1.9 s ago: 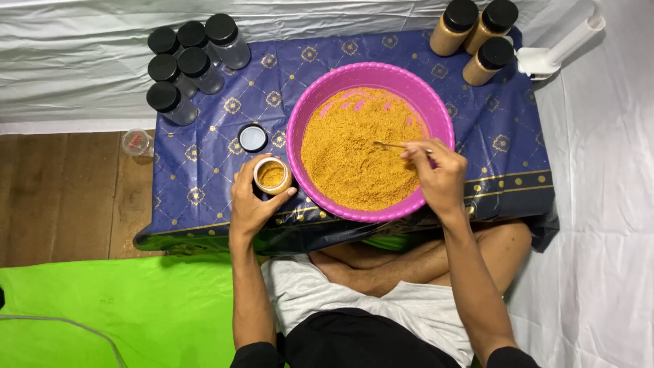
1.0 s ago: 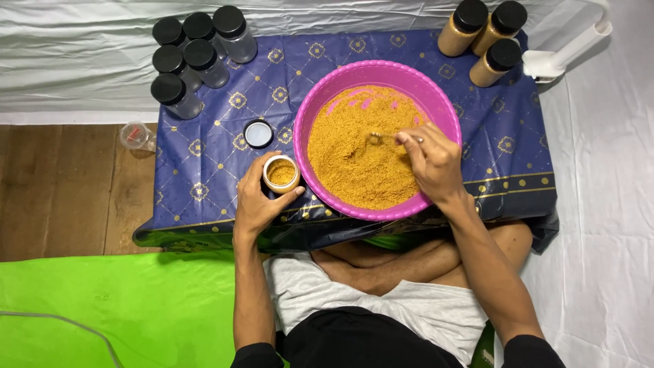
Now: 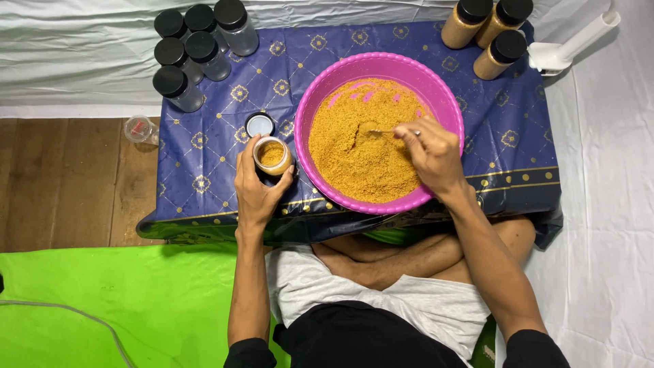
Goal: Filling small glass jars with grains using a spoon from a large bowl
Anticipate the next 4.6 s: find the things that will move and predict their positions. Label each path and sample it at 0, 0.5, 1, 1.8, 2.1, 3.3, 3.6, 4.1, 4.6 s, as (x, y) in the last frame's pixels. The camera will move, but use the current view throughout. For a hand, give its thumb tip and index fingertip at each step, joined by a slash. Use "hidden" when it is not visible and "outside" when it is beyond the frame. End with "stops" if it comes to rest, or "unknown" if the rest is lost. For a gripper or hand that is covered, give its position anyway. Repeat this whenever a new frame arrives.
small metal spoon: (388, 134) (379, 138) (360, 104) (383, 132) (369, 99) (397, 153) (435, 113) (419, 161) (407, 166)
left hand: (295, 168)/(258, 135) (315, 189)/(311, 172) (309, 176)/(304, 175) (309, 179)/(305, 179) (309, 178)/(306, 177) (313, 178)/(308, 178) stops
right hand: (400, 129)/(394, 135) (387, 137)/(379, 140) (366, 102)/(361, 106) (393, 123)/(387, 130) (374, 96)/(371, 110) (409, 144)/(402, 151) (446, 106)/(440, 113) (435, 159)/(422, 160) (416, 159)/(409, 167)

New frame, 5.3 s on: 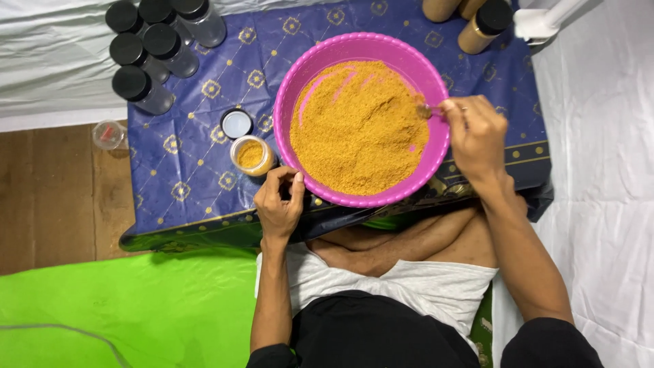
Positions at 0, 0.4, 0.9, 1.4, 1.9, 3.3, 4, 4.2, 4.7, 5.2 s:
small metal spoon: (437, 110) (421, 115) (418, 90) (413, 84) (403, 84) (328, 79) (368, 111) (411, 84) (418, 141) (399, 136)
right hand: (447, 101)/(442, 111) (436, 109)/(429, 123) (434, 80)/(425, 90) (425, 79)/(416, 87) (419, 79)/(408, 84) (335, 59)/(334, 69) (367, 102)/(369, 112) (420, 70)/(418, 86) (411, 126)/(419, 151) (403, 111)/(404, 128)

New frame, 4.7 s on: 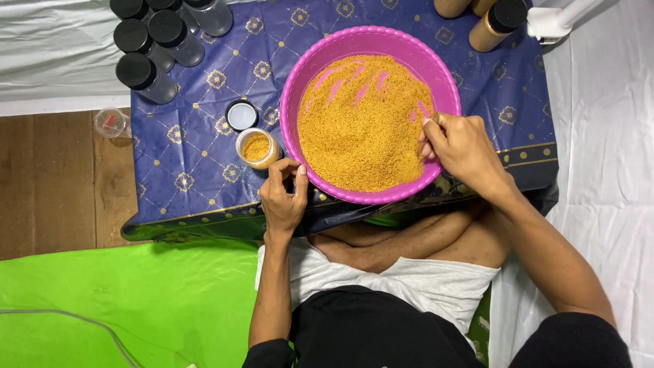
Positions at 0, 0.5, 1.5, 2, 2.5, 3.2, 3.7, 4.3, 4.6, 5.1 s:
small metal spoon: (427, 138) (409, 133) (397, 159) (395, 138) (386, 134) (372, 186) (384, 181) (399, 158) (416, 176) (404, 166)
right hand: (420, 123)/(427, 149) (414, 107)/(414, 124) (408, 147)/(401, 154) (406, 133)/(397, 139) (386, 133)/(381, 140) (377, 186)/(370, 189) (394, 179)/(384, 181) (410, 158)/(405, 161) (428, 169)/(421, 175) (418, 164)/(411, 165)

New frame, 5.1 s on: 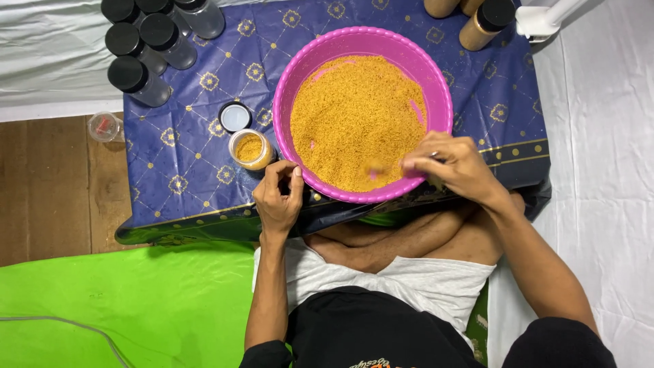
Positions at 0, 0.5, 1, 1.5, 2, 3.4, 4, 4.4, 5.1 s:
small metal spoon: (399, 165) (367, 180) (349, 176) (339, 133) (358, 110) (411, 145) (426, 143) (437, 111) (368, 181)
right hand: (412, 162)/(405, 163) (375, 181)/(368, 180) (350, 173)/(343, 172) (343, 136)/(343, 138) (360, 107)/(358, 109) (420, 145)/(413, 145) (432, 131)/(431, 142) (438, 107)/(441, 117) (371, 172)/(369, 184)

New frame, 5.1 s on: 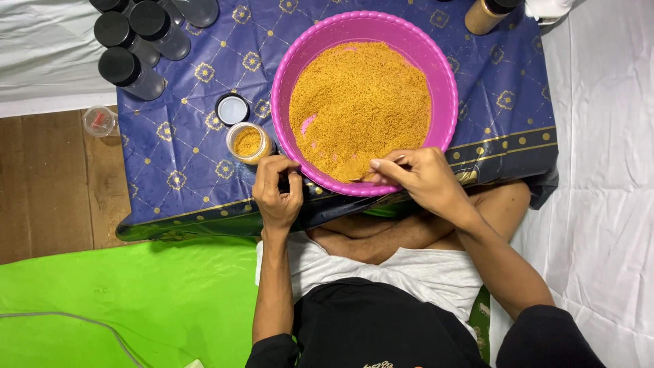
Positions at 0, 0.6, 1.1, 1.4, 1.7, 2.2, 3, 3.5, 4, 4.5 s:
small metal spoon: (371, 174) (364, 177) (343, 137) (326, 134) (311, 124) (347, 154) (389, 176) (404, 167) (419, 155) (385, 129)
right hand: (374, 165)/(372, 177) (369, 173)/(360, 175) (347, 138)/(341, 137) (332, 138)/(327, 135) (312, 127)/(309, 126) (351, 158)/(349, 156) (397, 176)/(391, 176) (413, 167)/(406, 170) (428, 148)/(421, 152) (398, 131)/(392, 132)

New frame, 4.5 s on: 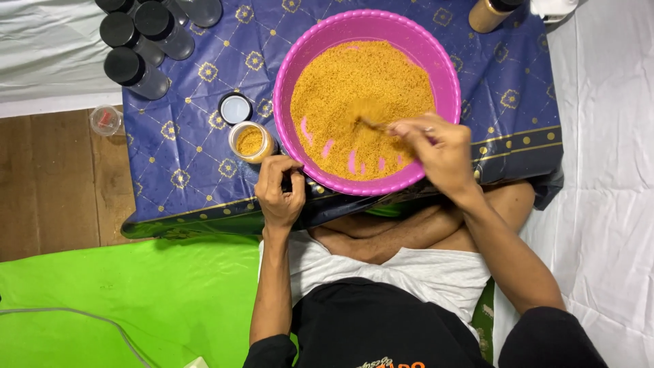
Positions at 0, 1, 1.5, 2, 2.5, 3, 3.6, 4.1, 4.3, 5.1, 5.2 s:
small metal spoon: (386, 128) (422, 132) (428, 122) (435, 92) (433, 82) (425, 66) (402, 65) (382, 58) (364, 88) (330, 56) (317, 80)
right hand: (400, 130)/(393, 131) (434, 130)/(426, 136) (434, 114)/(423, 131) (452, 92)/(438, 102) (453, 84)/(436, 88) (439, 65)/(429, 60) (406, 67)/(393, 75) (393, 54)/(382, 68) (383, 81)/(373, 88) (336, 47)/(331, 59) (321, 76)/(317, 85)

